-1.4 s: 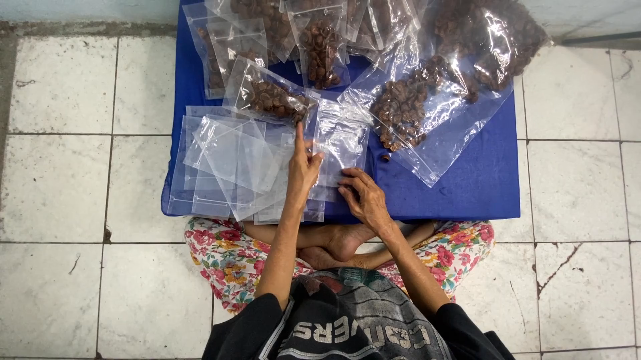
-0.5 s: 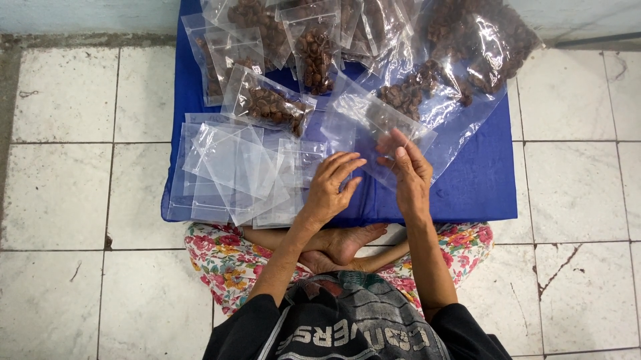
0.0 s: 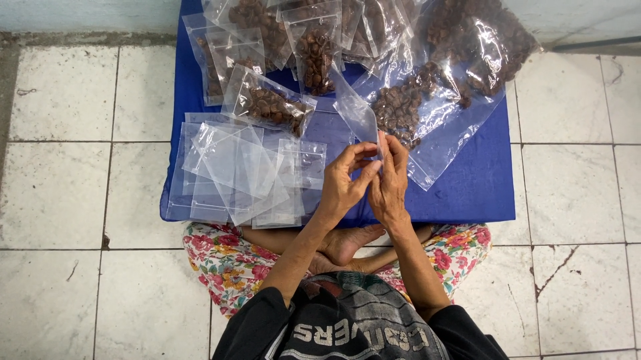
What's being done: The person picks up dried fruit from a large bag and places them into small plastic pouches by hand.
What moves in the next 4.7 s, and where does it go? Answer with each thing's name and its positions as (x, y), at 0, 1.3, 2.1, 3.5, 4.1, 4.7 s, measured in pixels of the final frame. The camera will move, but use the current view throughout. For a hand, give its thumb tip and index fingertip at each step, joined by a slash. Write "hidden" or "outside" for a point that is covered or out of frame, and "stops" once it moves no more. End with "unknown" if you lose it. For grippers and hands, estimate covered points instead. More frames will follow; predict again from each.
small clear zip pouch: (359, 118) (352, 122) (334, 130) (351, 114) (368, 126) (342, 133)
left hand: (378, 164)/(373, 146) (362, 164)/(356, 146) (344, 165)/(329, 121) (336, 145)/(325, 116) (369, 172)/(353, 131) (349, 144)/(342, 110)
right hand: (375, 161)/(382, 133) (356, 174)/(366, 141) (355, 166)/(347, 157) (338, 193)/(341, 167) (339, 171)/(357, 122) (331, 184)/(344, 143)

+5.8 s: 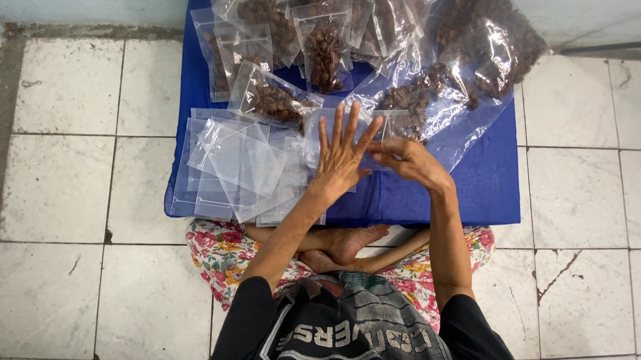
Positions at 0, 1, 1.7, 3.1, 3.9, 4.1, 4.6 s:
brown dried fruit piece: hidden (388, 161) (381, 142) hidden hidden hidden hidden
left hand: (369, 169)/(380, 117) (372, 144)/(358, 110) (369, 145)/(347, 120) stops
right hand: (370, 159)/(361, 149) (388, 165)/(394, 159) (386, 142)/(389, 137) (411, 152)/(404, 139) (386, 149)/(393, 138) (386, 147)/(392, 141) (412, 150)/(414, 140)

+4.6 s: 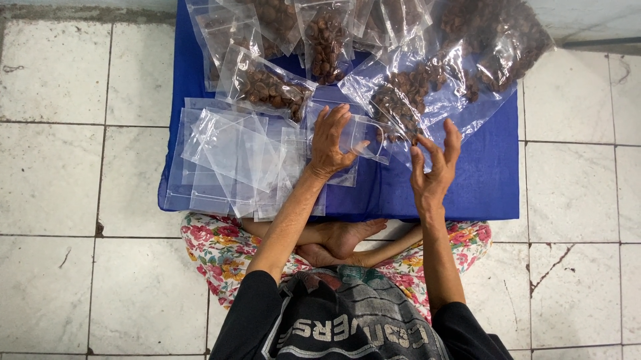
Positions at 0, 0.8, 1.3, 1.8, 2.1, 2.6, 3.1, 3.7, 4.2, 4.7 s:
brown dried fruit piece: (414, 142) (394, 140) hidden hidden hidden hidden hidden hidden hidden hidden
right hand: (414, 147)/(417, 137) (397, 143)/(397, 145) (394, 142)/(397, 133) (390, 143)/(391, 142) (407, 136)/(405, 129) (394, 127)/(391, 118) (388, 139)/(387, 134) (384, 134)/(386, 130) (393, 146)/(395, 143) (382, 143)/(388, 134)

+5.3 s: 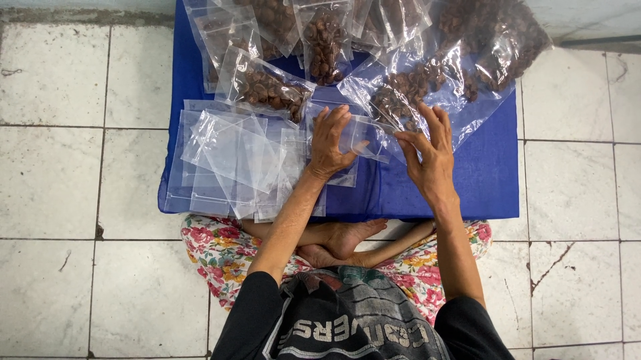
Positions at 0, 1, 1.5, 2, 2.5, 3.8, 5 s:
small clear zip pouch: (351, 135) (353, 135) (353, 135) (350, 135) (349, 134) (356, 132) (362, 110)
brown dried fruit piece: hidden hidden (399, 144) (412, 145) hidden hidden hidden
left hand: (370, 142)/(350, 114) (369, 140)/(349, 113) (370, 140)/(350, 113) (369, 140)/(349, 113) (369, 140)/(347, 113) (372, 139)/(351, 112) (368, 133)/(353, 89)
right hand: (401, 138)/(398, 133) (396, 145)/(414, 144) (395, 147)/(404, 147) (407, 152)/(416, 146) (381, 140)/(379, 122) (387, 118)/(414, 96) (383, 88)/(387, 71)

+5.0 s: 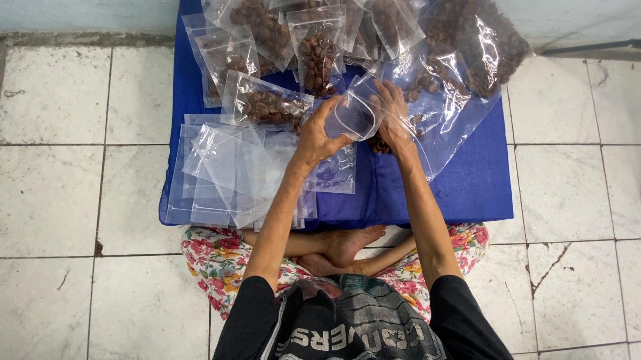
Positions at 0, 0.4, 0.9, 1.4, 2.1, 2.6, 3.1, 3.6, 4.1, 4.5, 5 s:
small clear zip pouch: (353, 117) (371, 138) (372, 143) (365, 148) (366, 132) stops
brown dried fruit piece: hidden hidden hidden hidden hidden hidden (399, 144) (396, 146) (378, 133) hidden hidden
left hand: (360, 139)/(343, 98) (364, 161)/(369, 128) (363, 168)/(368, 134) (366, 155)/(365, 129) (372, 145)/(360, 124) (370, 146)/(358, 126) stops
right hand: (372, 97)/(375, 82) (373, 95)/(378, 81) (375, 92)/(380, 77) (380, 111)/(383, 95) (396, 156)/(403, 145) (384, 152)/(394, 146) (391, 153)/(393, 152) (397, 150)/(396, 147) (389, 137)/(386, 127) (411, 151)/(408, 144) (389, 163)/(394, 151)

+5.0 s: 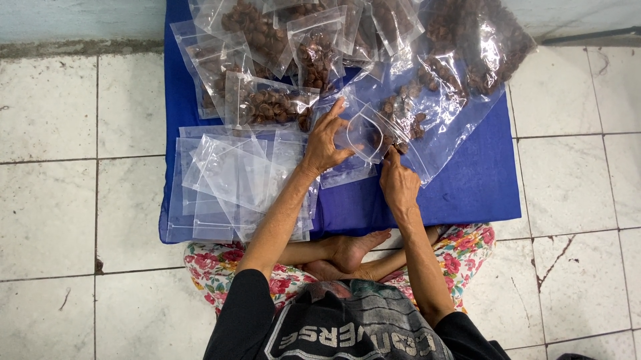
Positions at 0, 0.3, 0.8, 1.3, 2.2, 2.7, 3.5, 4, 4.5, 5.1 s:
right hand: (385, 164)/(390, 151) (387, 158)/(389, 153) (385, 160)/(390, 151) (388, 166)/(391, 160) (415, 151)/(411, 143) (388, 165)/(379, 153) (389, 170)/(383, 162) (410, 145)/(409, 136) (389, 127)/(382, 116) (381, 161)/(372, 147)

